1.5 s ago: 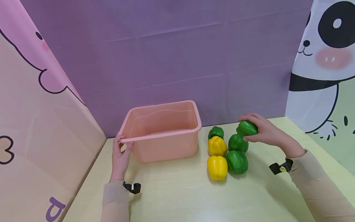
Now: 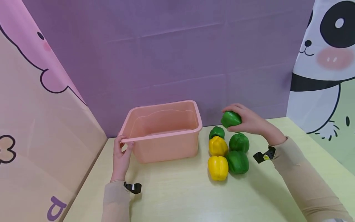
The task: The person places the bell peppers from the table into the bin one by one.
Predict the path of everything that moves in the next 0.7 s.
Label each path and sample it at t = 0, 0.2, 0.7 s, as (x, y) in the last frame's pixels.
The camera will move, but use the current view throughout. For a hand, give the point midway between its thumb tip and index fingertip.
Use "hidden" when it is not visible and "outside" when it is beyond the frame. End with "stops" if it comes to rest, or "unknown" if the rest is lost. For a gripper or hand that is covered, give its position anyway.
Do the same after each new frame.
green bell pepper: (231, 120) (228, 118) (223, 114)
right hand: (219, 121) (216, 119) (211, 116)

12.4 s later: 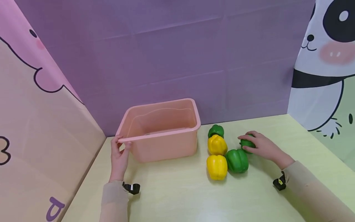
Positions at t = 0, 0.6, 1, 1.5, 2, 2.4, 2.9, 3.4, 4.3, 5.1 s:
green bell pepper: (248, 143) (253, 146) (253, 146) (252, 146) (253, 146) (252, 143) (254, 142) (256, 138) (255, 135) (253, 133)
right hand: (235, 143) (240, 146) (240, 145) (240, 145) (241, 146) (240, 143) (242, 141) (243, 138) (243, 135) (241, 132)

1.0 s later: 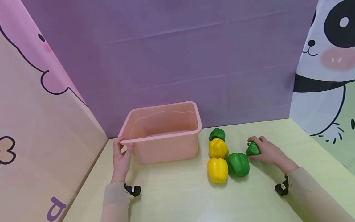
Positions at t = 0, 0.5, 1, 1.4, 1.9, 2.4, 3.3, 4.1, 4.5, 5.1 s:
green bell pepper: (254, 149) (254, 150) (254, 149) (254, 147) (255, 145) (257, 141) (257, 138) (254, 136) (252, 135) (247, 135)
right hand: (241, 149) (242, 149) (243, 149) (242, 147) (243, 144) (244, 141) (244, 138) (242, 136) (240, 135) (234, 134)

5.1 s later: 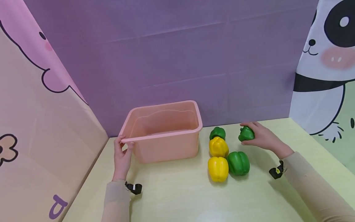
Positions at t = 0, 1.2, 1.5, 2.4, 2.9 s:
green bell pepper: (247, 134) (243, 125) (242, 123) (237, 119) (232, 116)
right hand: (234, 133) (231, 124) (229, 123) (225, 120) (220, 117)

